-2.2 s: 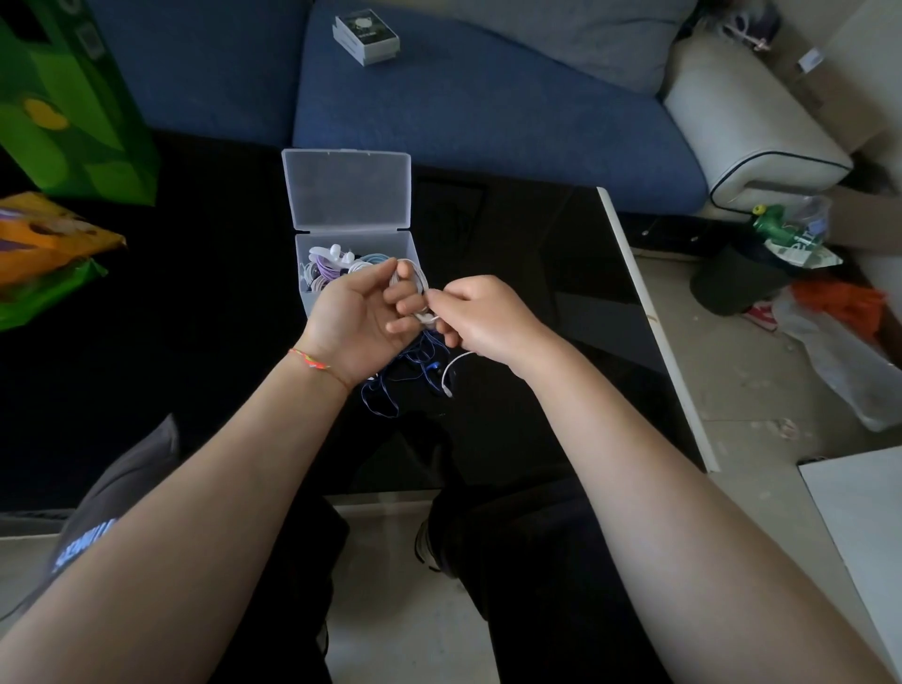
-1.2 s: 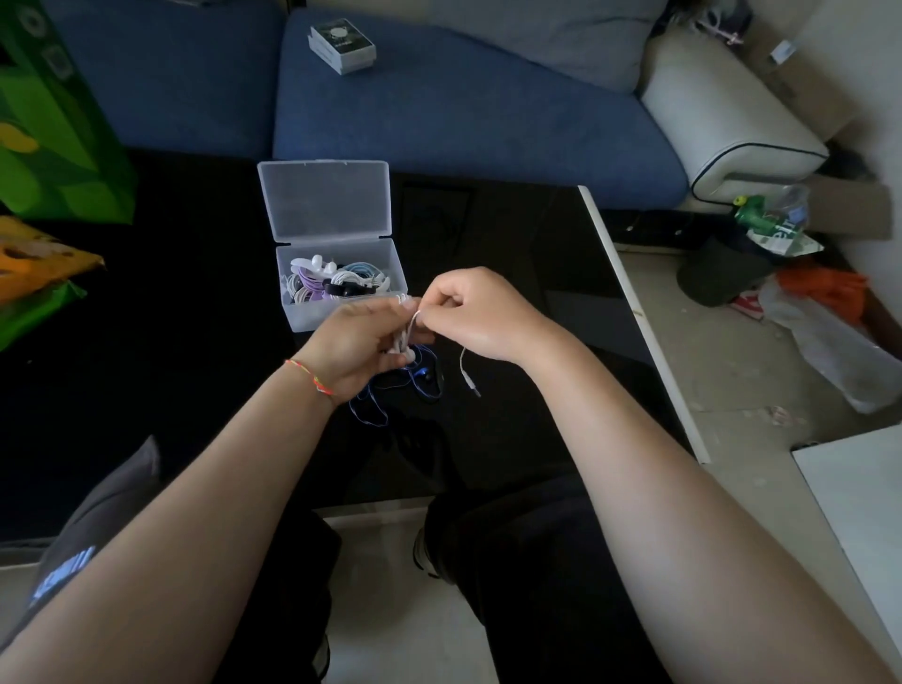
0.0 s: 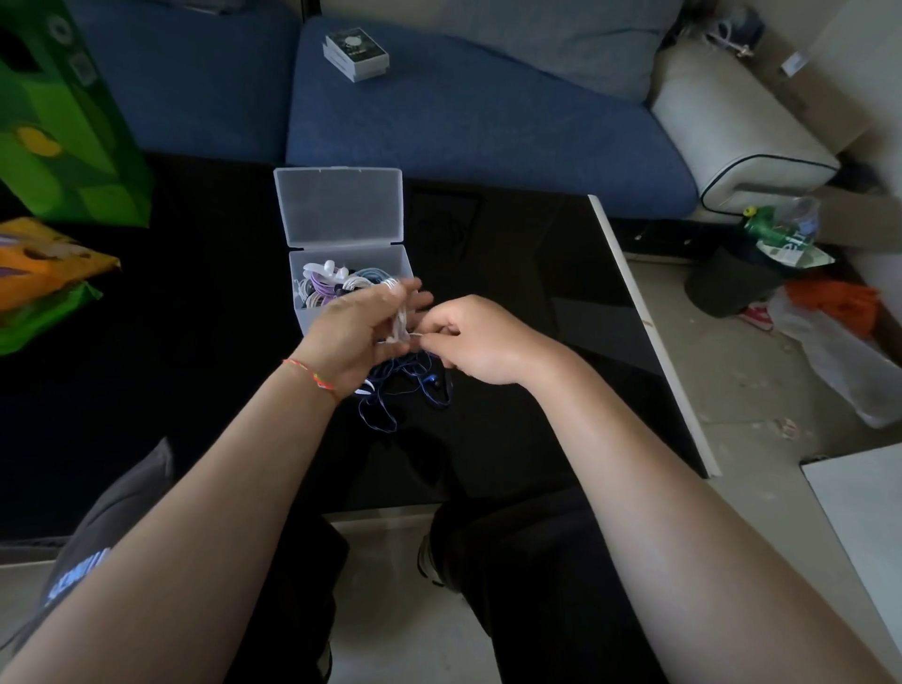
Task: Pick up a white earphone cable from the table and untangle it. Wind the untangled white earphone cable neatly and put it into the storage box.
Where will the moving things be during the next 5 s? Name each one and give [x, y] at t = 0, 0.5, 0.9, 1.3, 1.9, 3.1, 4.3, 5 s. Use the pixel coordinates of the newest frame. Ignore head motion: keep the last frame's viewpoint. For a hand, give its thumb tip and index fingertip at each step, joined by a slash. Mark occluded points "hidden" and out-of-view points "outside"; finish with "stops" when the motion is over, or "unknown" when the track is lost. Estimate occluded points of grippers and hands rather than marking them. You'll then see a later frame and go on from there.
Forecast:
white earphone cable: [397, 316] [426, 362] [427, 342] [419, 345] [421, 333] [422, 348] [429, 344] [439, 351]
white cable clip: [364, 389] [364, 389] [364, 389] [364, 389] [364, 389] [364, 389] [398, 343] [407, 296]
left hand: [400, 286]/[422, 281] [438, 336]/[458, 364] [421, 328]/[429, 341] [417, 328]/[423, 344] [422, 312]/[429, 314] [387, 318]/[393, 334] [414, 299]/[426, 313] [411, 308]/[415, 298]
right hand: [422, 337]/[425, 354] [444, 321]/[460, 340] [439, 315]/[418, 307] [440, 328]/[424, 321] [440, 313]/[428, 307] [423, 319]/[416, 316] [433, 318]/[423, 314] [442, 322]/[430, 319]

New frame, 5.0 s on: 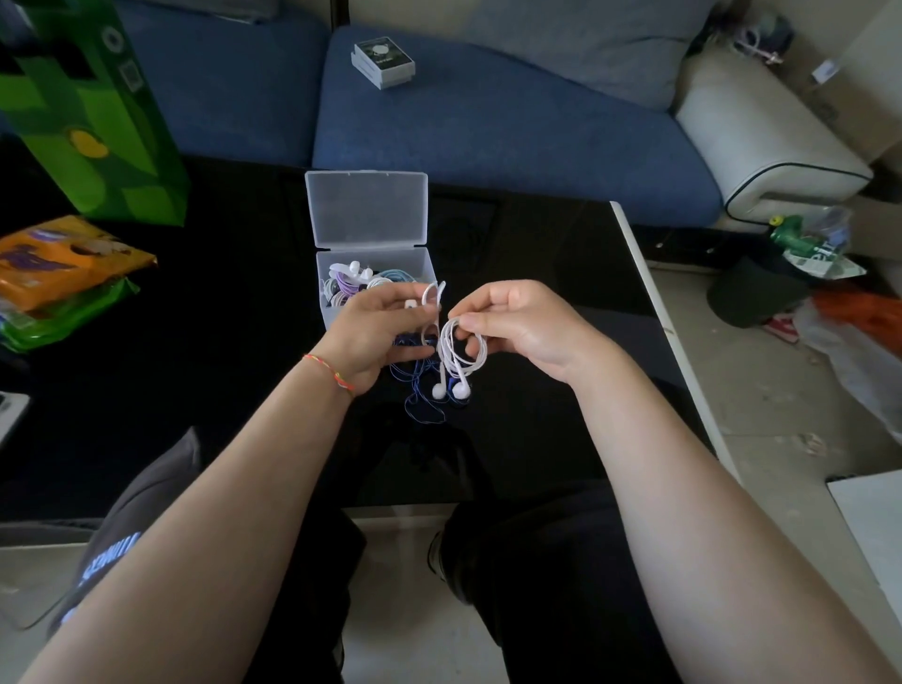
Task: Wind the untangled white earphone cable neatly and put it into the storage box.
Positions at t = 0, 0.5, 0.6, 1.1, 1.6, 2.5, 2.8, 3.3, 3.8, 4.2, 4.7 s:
white earphone cable: [461, 351] [466, 328] [471, 335] [464, 340] [467, 338] [454, 337] [446, 335] [456, 327] [449, 322] [430, 317] [441, 319]
white cable clip: [431, 296] [431, 315] [439, 309] [450, 312] [461, 320] [451, 322] [447, 327] [449, 302] [438, 297] [429, 309] [446, 307]
left hand: [434, 309]/[438, 299] [450, 325]/[454, 320] [447, 314]/[452, 318] [445, 307]/[457, 314] [452, 302]/[469, 311] [438, 305]/[450, 302] [437, 300]/[442, 295] [449, 302]/[454, 289] [437, 297]/[442, 282] [416, 287]/[423, 290] [424, 293]/[439, 292]
right hand: [465, 323]/[453, 320] [471, 301]/[462, 296] [473, 304]/[463, 302] [463, 310]/[456, 306] [466, 308]/[460, 306] [461, 309]/[452, 304] [457, 313]/[453, 320] [443, 319]/[453, 320] [449, 339]/[441, 323] [440, 327]/[431, 310] [443, 305]/[445, 296]

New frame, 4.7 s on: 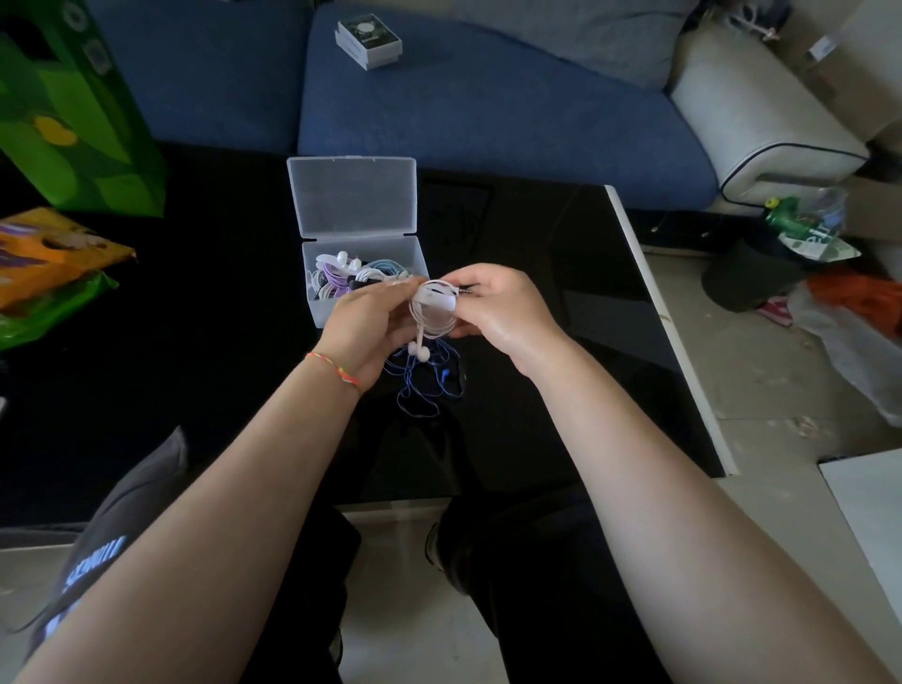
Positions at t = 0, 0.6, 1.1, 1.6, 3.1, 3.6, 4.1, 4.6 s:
white earphone cable: [433, 312] [447, 320] [453, 308] [441, 350] [418, 358] [408, 343] [400, 240] [394, 262]
white cable clip: [437, 299] [445, 312] [449, 282] [428, 290] [426, 336] [409, 322] [396, 234] hidden
left hand: [414, 285]/[430, 283] [421, 317]/[424, 314] [434, 308]/[442, 307] [449, 278]/[453, 325] [432, 312]/[437, 316] [396, 287]/[405, 289] [353, 295]/[352, 287] [355, 290]/[351, 290]
right hand: [434, 297]/[436, 287] [465, 298]/[446, 288] [468, 282]/[462, 295] [443, 307]/[436, 318] [440, 320]/[434, 310] [429, 319]/[431, 321] [424, 230]/[426, 243] [404, 252]/[406, 252]

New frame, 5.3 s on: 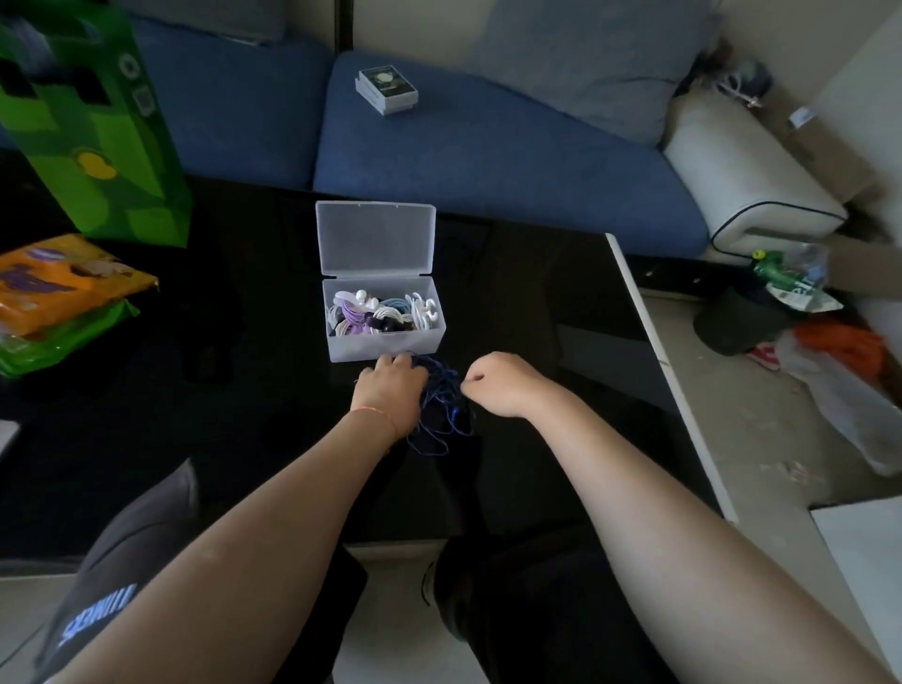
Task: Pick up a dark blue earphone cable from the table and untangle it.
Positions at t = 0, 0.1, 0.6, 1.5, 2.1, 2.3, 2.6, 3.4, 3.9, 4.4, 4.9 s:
dark blue earphone cable: [441, 401] [440, 402] [445, 400] [474, 376] [500, 388] [502, 366] [495, 360] [507, 359] [501, 332] [516, 321] [492, 385]
left hand: [418, 398]/[418, 377] [417, 384]/[413, 384] [471, 314]/[490, 350] [479, 329]/[504, 333] [508, 402]/[506, 347] [494, 386]/[498, 387] [463, 354]/[471, 363] [478, 398]/[471, 404] [448, 339]/[459, 362] [432, 326]/[434, 356] [440, 360]/[442, 357]
right hand: [466, 383]/[477, 404] [474, 385]/[486, 405] [462, 402]/[470, 399] [474, 380]/[479, 382] [529, 371]/[509, 371] [531, 362]/[526, 357] [553, 360]/[545, 351] [570, 320]/[560, 325] [538, 354]/[552, 362] [633, 293]/[627, 337] [570, 332]/[563, 365]

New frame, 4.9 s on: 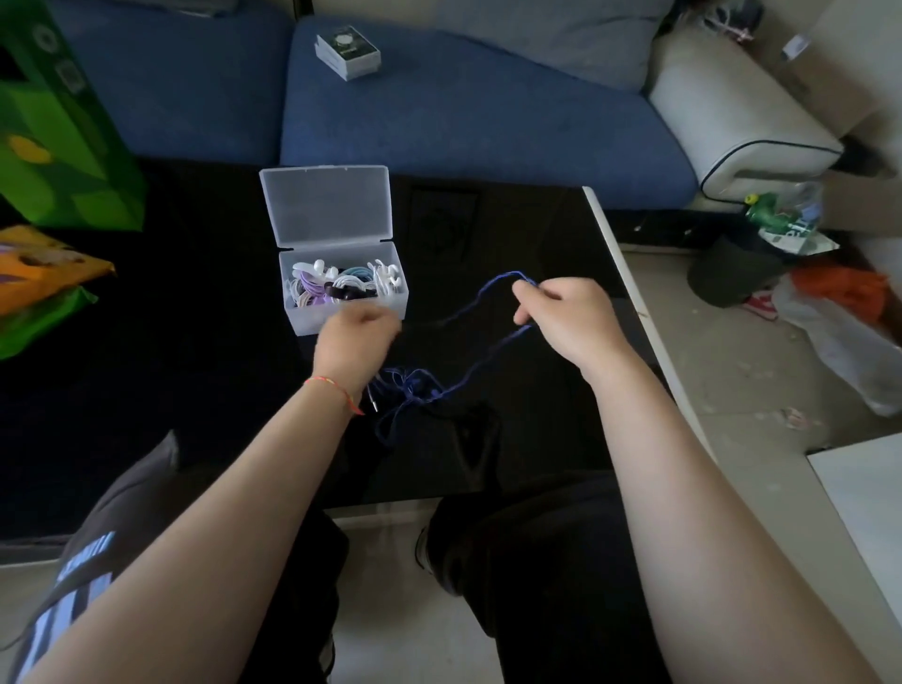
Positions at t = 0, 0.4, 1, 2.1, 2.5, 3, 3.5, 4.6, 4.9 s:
dark blue earphone cable: [458, 346] [431, 368] [457, 249] [492, 299] [464, 383] [507, 392] [504, 387] [493, 377] [469, 297]
left hand: [396, 322]/[399, 319] [451, 334]/[455, 334] [349, 280]/[348, 304] [425, 305]/[424, 342] [432, 312]/[425, 341] [437, 326]/[443, 357] [413, 315]/[420, 336] [310, 282]/[330, 290] [302, 297]/[317, 295]
right hand: [523, 282]/[518, 318] [444, 324]/[446, 342] [527, 237]/[523, 257] [594, 281]/[588, 286] [459, 349]/[424, 341] [451, 332]/[457, 339] [491, 293]/[484, 299] [498, 341]/[489, 317] [551, 306]/[553, 296]

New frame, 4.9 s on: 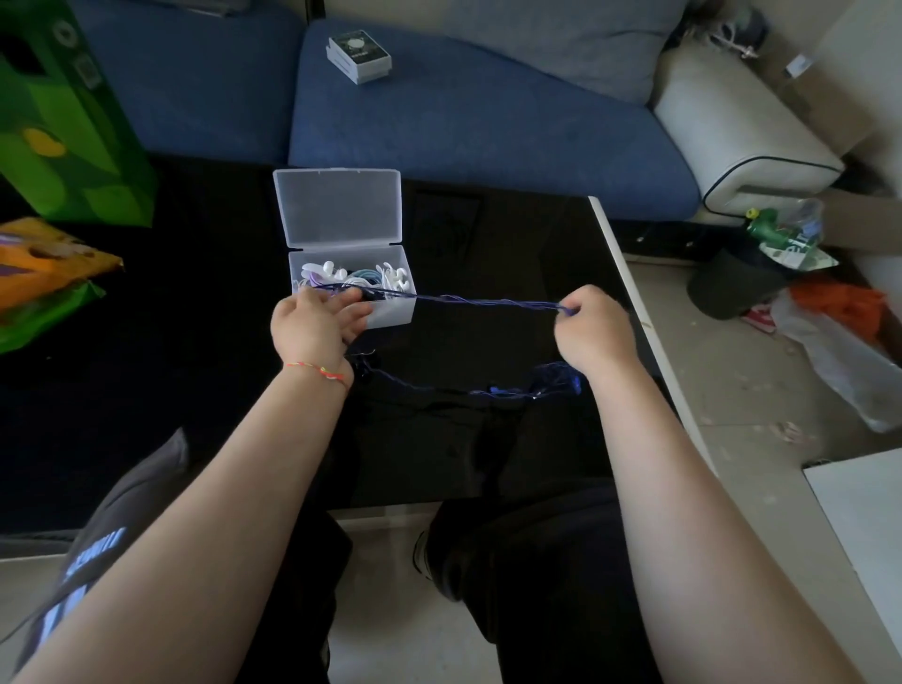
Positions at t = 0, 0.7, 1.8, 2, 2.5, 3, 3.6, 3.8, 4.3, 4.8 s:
dark blue earphone cable: [479, 303] [477, 297] [477, 330] [472, 339] [458, 352] [443, 369] [454, 357] [457, 351] [445, 356] [454, 345]
left hand: [313, 298]/[328, 297] [336, 282]/[331, 306] [419, 348]/[425, 356] [384, 344]/[391, 336] [459, 331]/[466, 337] [447, 324]/[450, 332] [434, 341]/[439, 329] [441, 341]/[449, 331] [407, 320]/[432, 297] [436, 323]/[434, 331]
right hand: [560, 314]/[561, 305] [529, 309]/[521, 312] [578, 250]/[529, 286] [588, 251]/[540, 292] [530, 253]/[491, 306] [498, 307]/[481, 298] [479, 332]/[476, 330] [481, 323]/[475, 325] [476, 314]/[467, 315] [503, 284]/[497, 283]

